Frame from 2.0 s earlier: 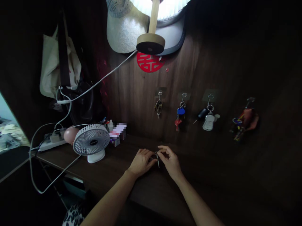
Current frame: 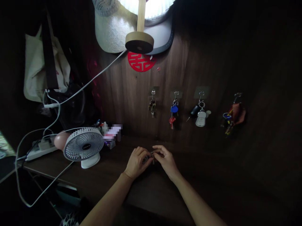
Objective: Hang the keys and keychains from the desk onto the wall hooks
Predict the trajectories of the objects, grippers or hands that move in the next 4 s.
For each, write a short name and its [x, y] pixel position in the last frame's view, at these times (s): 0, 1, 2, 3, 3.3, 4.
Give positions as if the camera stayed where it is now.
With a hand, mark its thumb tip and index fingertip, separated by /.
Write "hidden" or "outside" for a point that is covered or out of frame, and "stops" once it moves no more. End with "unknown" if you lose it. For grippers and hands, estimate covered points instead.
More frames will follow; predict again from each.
bunch of silver keys: [152, 156] [148, 144] [153, 104] stops
left hand: [152, 159]/[150, 157] [147, 137]/[147, 139] [152, 98]/[151, 100] [152, 122]/[152, 114] [147, 144]/[149, 138] [139, 150]/[141, 148]
right hand: [153, 153]/[153, 149] [162, 149]/[160, 147] [161, 151]/[158, 149] stops

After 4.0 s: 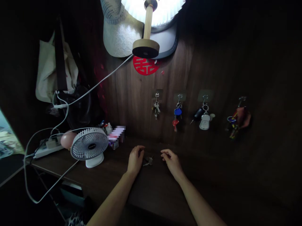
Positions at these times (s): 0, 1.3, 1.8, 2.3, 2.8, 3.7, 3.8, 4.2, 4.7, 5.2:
small bunch of silver keys: [149, 161] [150, 161] [155, 156] [156, 156] [157, 156] [153, 158] [152, 156] [151, 142] [154, 112] [154, 106]
left hand: [142, 151]/[145, 149] [151, 153]/[151, 158] [151, 153]/[154, 154] [153, 156]/[155, 156] [151, 153]/[152, 154] [152, 152]/[151, 154] [151, 150]/[151, 153] [152, 136]/[150, 138] [154, 107]/[154, 109] [157, 100]/[157, 101]
right hand: [163, 153]/[161, 152] [154, 163]/[151, 152] [157, 156]/[155, 150] [159, 153]/[158, 147] [159, 153]/[157, 148] [157, 155]/[155, 152] [157, 155]/[155, 152] [159, 154]/[157, 150] stops

